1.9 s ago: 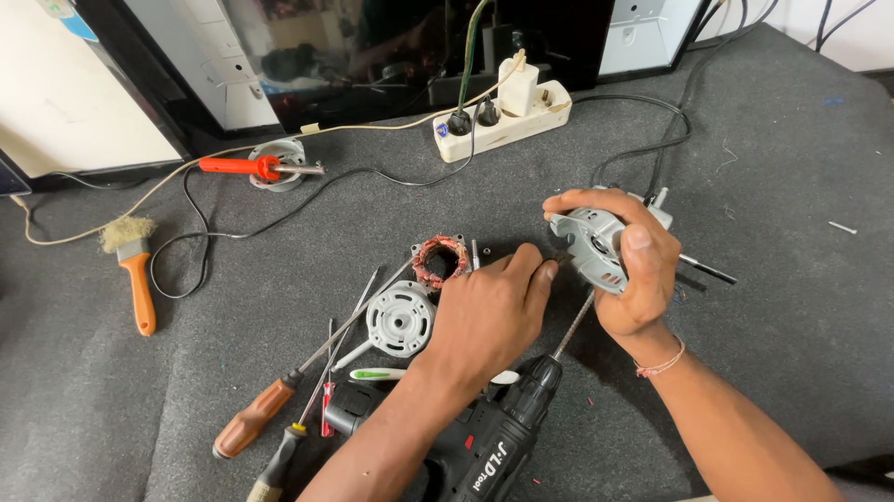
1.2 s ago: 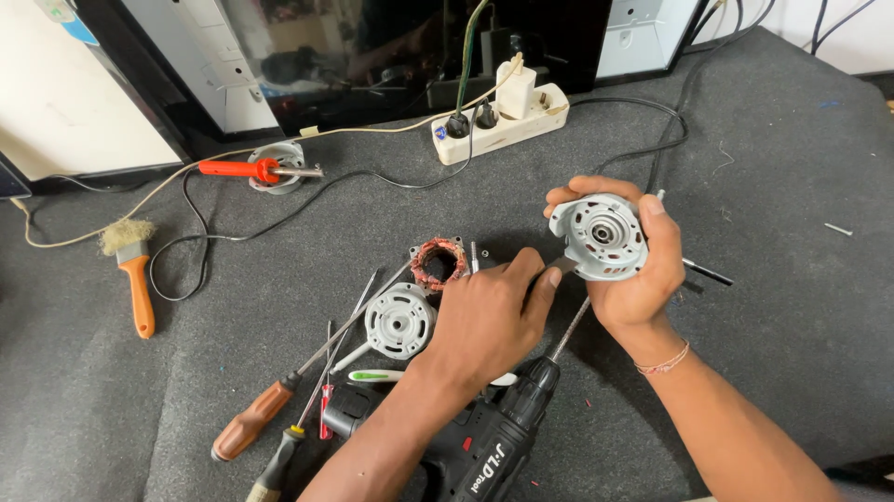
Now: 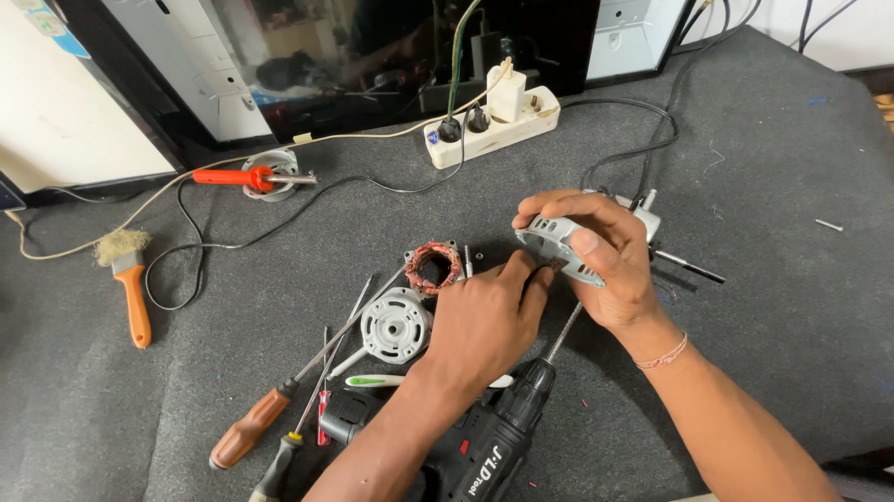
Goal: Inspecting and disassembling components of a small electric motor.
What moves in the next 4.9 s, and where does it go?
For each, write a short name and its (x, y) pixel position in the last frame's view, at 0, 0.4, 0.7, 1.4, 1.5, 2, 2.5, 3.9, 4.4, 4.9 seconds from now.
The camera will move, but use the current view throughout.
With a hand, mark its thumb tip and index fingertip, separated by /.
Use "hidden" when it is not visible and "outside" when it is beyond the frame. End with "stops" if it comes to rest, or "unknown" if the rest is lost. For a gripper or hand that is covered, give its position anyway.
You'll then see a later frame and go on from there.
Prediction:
silver motor end cover with bearing: (560, 248) (565, 252) (573, 252) (583, 255) (584, 255) (580, 259) (581, 264) (608, 240) stops
small dark piece of sandpaper: (545, 261) (542, 260) (548, 262) (552, 261) (555, 262) (553, 256) (555, 263) (574, 241) (578, 251) (577, 250)
left hand: (542, 281)/(525, 279) (540, 281)/(522, 281) (540, 275)/(521, 285) (541, 273)/(524, 281) (542, 273)/(525, 281) (547, 277)/(531, 278) (545, 281)/(536, 275) (566, 263)/(560, 245) (561, 274)/(561, 258) (571, 268)/(557, 261)
right hand: (582, 237)/(547, 212) (585, 249)/(568, 231) (596, 253)/(571, 224) (605, 252)/(574, 234) (607, 249)/(574, 235) (612, 235)/(573, 239) (617, 231)/(571, 242) (652, 207)/(597, 221) (654, 213)/(599, 226) (659, 210)/(604, 224)

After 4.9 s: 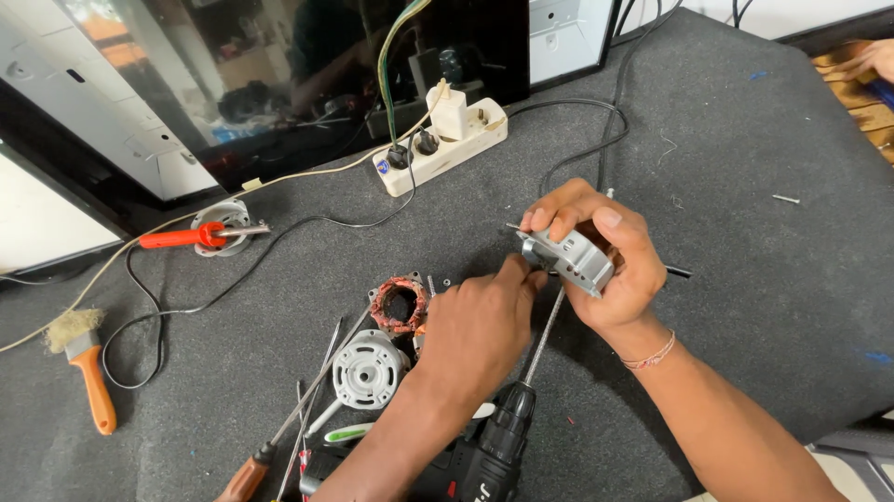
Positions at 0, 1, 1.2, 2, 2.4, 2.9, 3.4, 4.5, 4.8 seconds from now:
left hand: (533, 284)/(521, 276) (534, 287)/(523, 279) (536, 287)/(524, 281) (541, 289)/(530, 290) (545, 291)/(531, 288) (543, 292)/(531, 287) (543, 288)/(527, 281) (546, 291)/(530, 287) (551, 297)/(536, 292)

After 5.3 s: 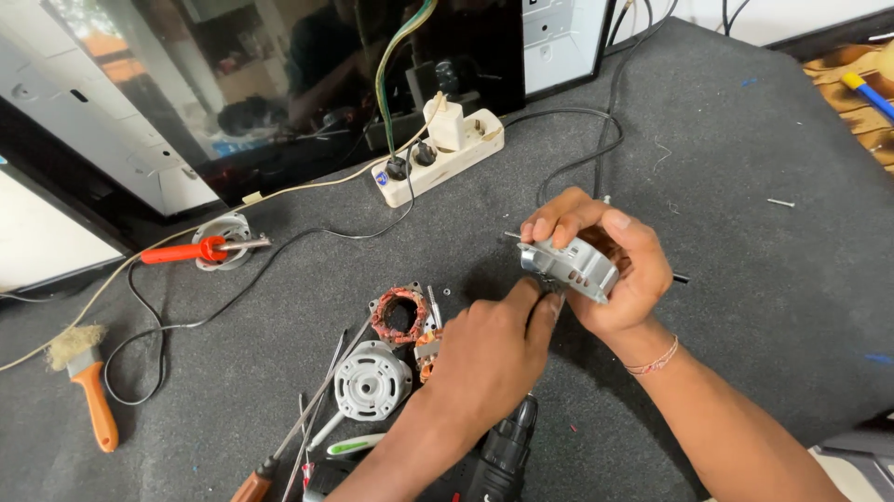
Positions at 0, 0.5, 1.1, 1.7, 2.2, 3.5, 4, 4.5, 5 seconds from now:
left hand: (548, 304)/(537, 313) (542, 301)/(528, 303) (534, 294)/(511, 294) (536, 294)/(515, 290) (537, 296)/(518, 291) stops
right hand: (621, 220)/(562, 245) (606, 229)/(547, 262) (599, 229)/(542, 262) (602, 227)/(544, 259) (603, 225)/(543, 258) (611, 219)/(547, 251) (614, 218)/(552, 246) stops

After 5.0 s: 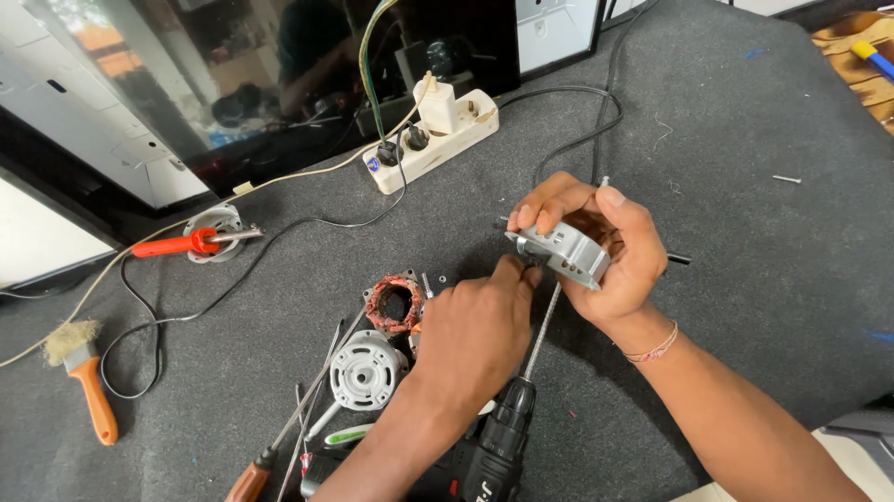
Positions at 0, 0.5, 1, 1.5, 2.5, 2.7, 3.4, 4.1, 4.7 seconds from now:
silver motor end cover with bearing: (563, 252) (564, 250) (565, 248) (565, 248) (563, 246) (562, 246) (565, 243) (568, 238) (574, 223)
right hand: (611, 197)/(546, 230) (614, 195)/(548, 227) (618, 193)/(552, 225) (616, 193)/(551, 225) (613, 193)/(549, 225) (613, 193)/(549, 225) (617, 189)/(553, 222) (624, 182)/(563, 211) (638, 154)/(582, 177)

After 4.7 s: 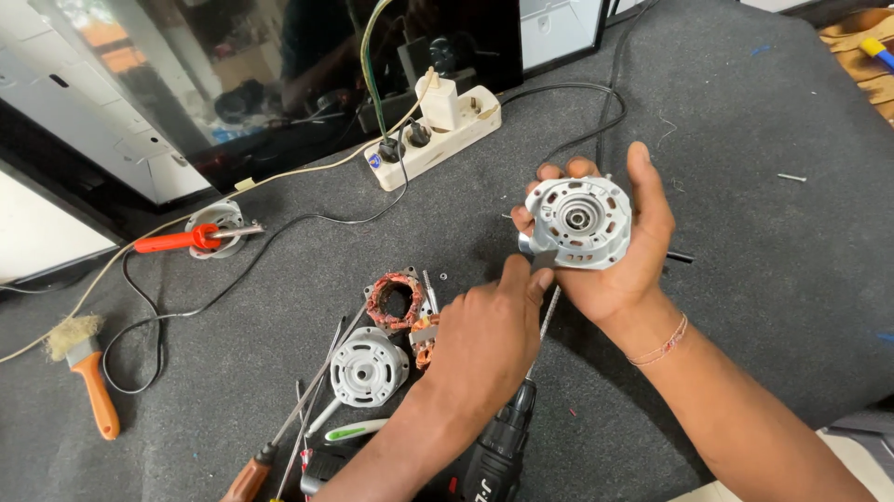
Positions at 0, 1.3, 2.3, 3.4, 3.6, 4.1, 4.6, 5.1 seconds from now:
silver motor end cover with bearing: (577, 222) (565, 255) (528, 231) (530, 244) stops
small dark piece of sandpaper: (543, 261) (505, 264) (483, 240) (509, 245) (512, 247) (513, 247) (511, 247) (520, 248)
left hand: (541, 278)/(517, 294) (517, 275)/(492, 301) (509, 246)/(486, 259) (513, 265)/(492, 242) (508, 273)/(495, 234) (509, 273)/(495, 239) stops
right hand: (643, 152)/(585, 175) (615, 210)/(556, 231) (555, 197)/(481, 183) (547, 240)/(492, 210) stops

